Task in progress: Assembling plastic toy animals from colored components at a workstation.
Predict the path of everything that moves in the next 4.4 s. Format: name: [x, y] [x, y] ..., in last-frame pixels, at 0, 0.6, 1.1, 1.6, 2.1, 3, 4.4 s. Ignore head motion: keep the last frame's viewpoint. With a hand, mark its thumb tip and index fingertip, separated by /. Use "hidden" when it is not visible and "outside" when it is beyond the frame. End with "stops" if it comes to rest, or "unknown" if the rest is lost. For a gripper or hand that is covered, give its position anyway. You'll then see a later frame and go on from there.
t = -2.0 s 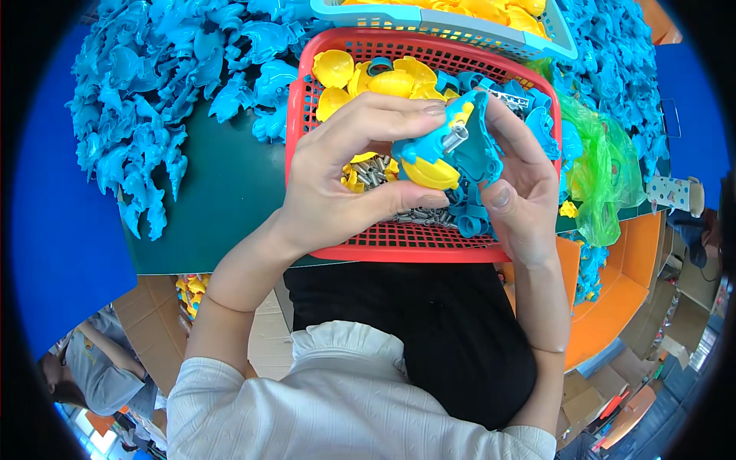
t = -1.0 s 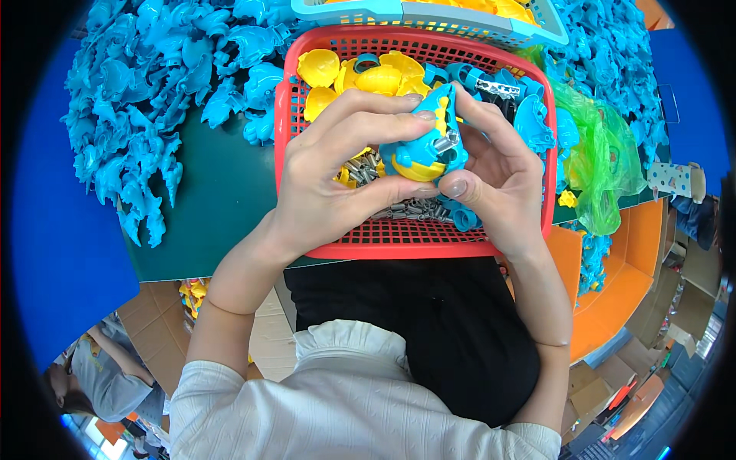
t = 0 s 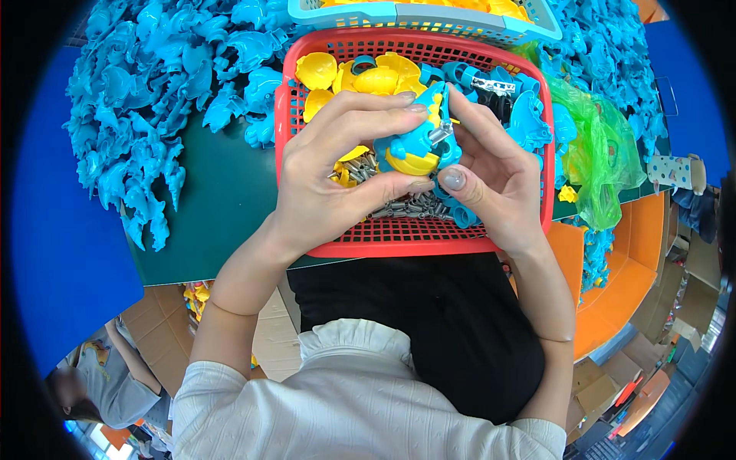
blue and yellow toy dinosaur body: [412, 138] [436, 150] [428, 141] [423, 156] [409, 146] [425, 146] [377, 161]
blue toy shell half: [451, 138] [461, 151] [430, 156] [419, 167] [405, 159] [423, 143] hidden
left hand: [413, 189]/[417, 119] [423, 198]/[435, 128] [415, 175]/[417, 107] [422, 188]/[426, 119] [422, 205]/[416, 104] [429, 218]/[399, 69] [401, 161]/[383, 124]
right hand: [442, 178]/[448, 87] [441, 187]/[453, 92] [421, 177]/[444, 103] [430, 174]/[439, 131] [442, 194]/[457, 123] [485, 120]/[447, 125] [413, 211]/[404, 133]

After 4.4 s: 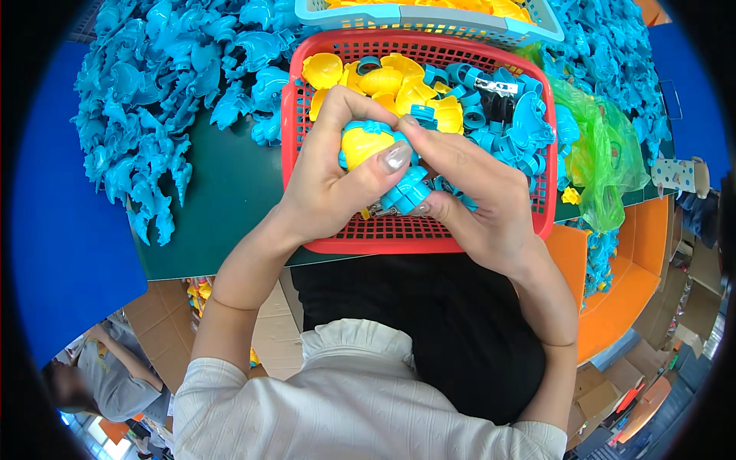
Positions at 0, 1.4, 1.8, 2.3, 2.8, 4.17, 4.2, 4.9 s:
blue and yellow toy dinosaur body: [379, 159] [391, 135] [421, 139] [420, 143] [370, 92] [380, 144] [381, 144] [386, 148]
left hand: [403, 158]/[386, 122] [385, 123]/[375, 75] [422, 190]/[406, 80] [421, 195]/[422, 106] [401, 137]/[352, 43] [409, 140]/[396, 96] [406, 138]/[392, 100] [410, 153]/[392, 101]
right hand: [415, 208]/[406, 131] [376, 221]/[420, 98] [441, 185]/[461, 109] [440, 180]/[451, 117] [399, 181]/[401, 167] [421, 190]/[409, 111] [424, 191]/[411, 111] [418, 199]/[413, 121]

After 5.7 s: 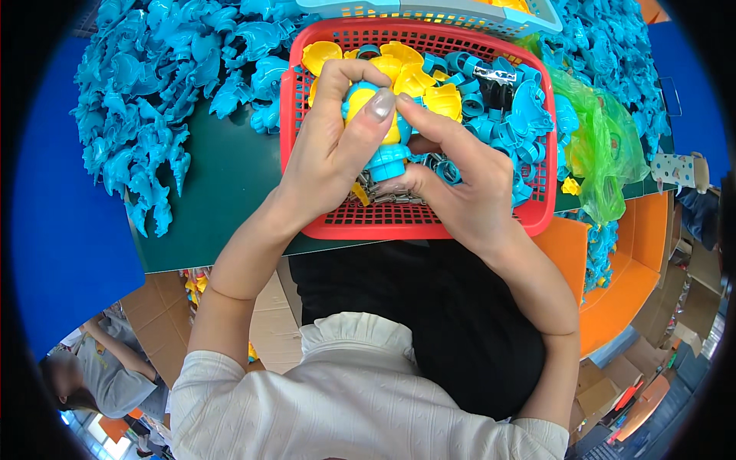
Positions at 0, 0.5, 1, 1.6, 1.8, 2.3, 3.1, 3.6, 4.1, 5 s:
blue and yellow toy dinosaur body: [374, 127] [410, 118] [353, 73] [376, 78] [390, 96] [394, 103] [397, 107] [417, 117] [655, 249] hidden
blue plastic ring: hidden hidden hidden hidden [460, 144] [463, 94] [457, 107] [472, 120] hidden hidden
left hand: [388, 102]/[380, 82] [429, 167]/[400, 51] [401, 119]/[351, 44] [410, 124]/[367, 42] [419, 147]/[387, 55] [421, 159]/[395, 66] [419, 162]/[400, 71] [429, 183]/[410, 59] [340, 73]/[338, 45] [211, 78]/[199, 47]
right hand: [390, 178]/[399, 105] [437, 154]/[452, 97] [502, 112]/[500, 75] [460, 170]/[465, 161] [473, 143]/[476, 134] [467, 124]/[465, 75] [428, 147]/[458, 80] [442, 150]/[460, 77] [661, 255]/[661, 239] [455, 136]/[446, 119]

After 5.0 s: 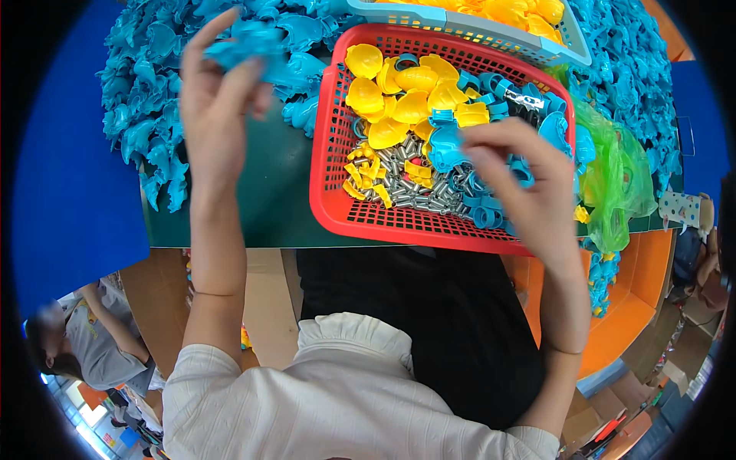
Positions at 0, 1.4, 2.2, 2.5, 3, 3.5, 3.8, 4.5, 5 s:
blue toy shell half: [247, 48] [447, 126] [431, 125] [418, 117] [402, 117] [402, 115] [415, 103] [417, 104] [438, 132]
small metal pin: hidden [505, 140] [473, 138] [465, 129] [453, 144] [453, 134] [473, 95] [455, 70] [482, 106]
left hand: [257, 58]/[248, 25] [452, 149]/[457, 103] [432, 132]/[440, 99] [441, 128]/[435, 94] [444, 128]/[430, 104] [441, 129]/[425, 102] [425, 99]/[430, 65] [439, 147]/[414, 61] [459, 187]/[449, 91]
right hand: [486, 154]/[480, 136] [507, 150]/[508, 130] [470, 144]/[472, 140] [465, 137]/[475, 135] [450, 157]/[463, 152] [458, 146]/[465, 140] [493, 131]/[491, 113] [438, 175]/[435, 169] [494, 140]/[491, 124]

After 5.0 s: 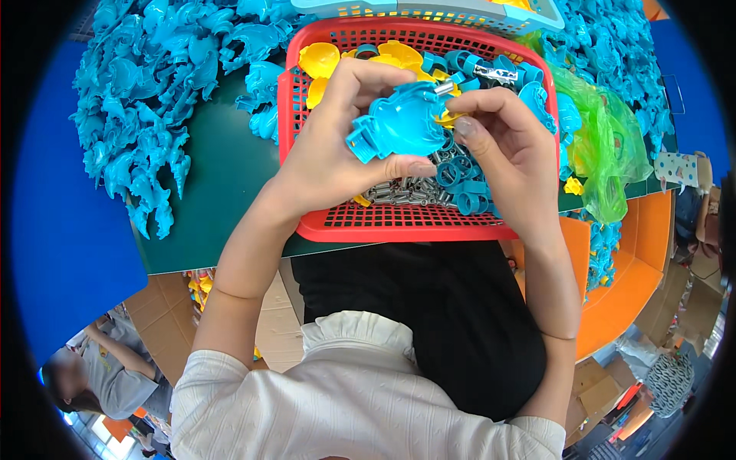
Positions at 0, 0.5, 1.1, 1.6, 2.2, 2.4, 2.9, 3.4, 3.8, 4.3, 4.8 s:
blue toy shell half: [400, 123] [400, 119] [397, 131] [345, 57] [359, 62] [400, 99] [420, 130] [413, 125] [406, 119] [402, 116] [401, 116]
small metal pin: [444, 87] [430, 78] [443, 95] [397, 26] [412, 48] hidden hidden hidden hidden hidden hidden
small yellow spine piece: [449, 118] [440, 109] [433, 118] [387, 59] [393, 77] [424, 128] [443, 152] [441, 153] [435, 147] [433, 154] [427, 151]
yellow belly shell piece: hidden hidden hidden hidden [473, 81] [461, 79] [458, 102] [463, 87] [431, 89] [421, 95] [419, 91]
left hand: [431, 178]/[406, 77] [432, 175]/[394, 79] [423, 180]/[409, 87] [344, 59]/[333, 18] [352, 64]/[348, 33] [409, 117]/[399, 67] [432, 166]/[422, 102] [420, 155]/[405, 96] [416, 134]/[409, 86] [416, 135]/[410, 94] [418, 134]/[409, 93]
right hand: [464, 122]/[458, 105] [444, 118]/[448, 87] [427, 129]/[432, 126] [430, 128]/[436, 115] [493, 84]/[485, 87] [475, 92]/[469, 88] [464, 100]/[463, 51] [463, 87]/[478, 61] [444, 98]/[446, 80] [447, 103]/[445, 92] [442, 104]/[439, 87]

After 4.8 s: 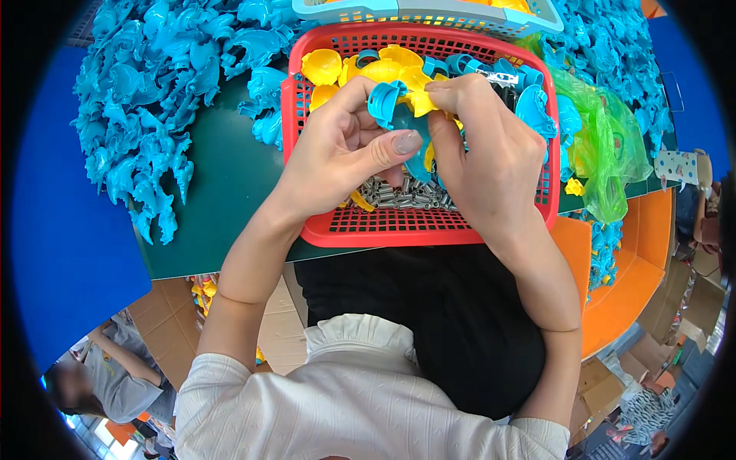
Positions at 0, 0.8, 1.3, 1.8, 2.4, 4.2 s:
blue toy shell half: [403, 122] [397, 108] [423, 111] [414, 115] [397, 105] [419, 104]
small metal pin: hidden [448, 72] [417, 75] [384, 84] [364, 66] [445, 98]
small yellow spine piece: [429, 156] [438, 102] [453, 104] [452, 105] [404, 76] [444, 79]
yellow belly shell piece: [420, 97] [399, 80] [388, 106] [377, 125] [362, 108] [420, 132]
blue toy shell half: [535, 112] [535, 112] [535, 112] [489, 98] [444, 112] [456, 111]
left hand: [420, 140]/[410, 99] [413, 126]/[390, 72] [422, 132]/[403, 83] [422, 157]/[396, 81] [405, 140]/[378, 74] [424, 157]/[420, 75]
right hand: [443, 109]/[440, 93] [441, 124]/[449, 89] [550, 97]/[555, 87] [514, 104]/[524, 96] [462, 159]/[459, 84] [465, 151]/[468, 80]

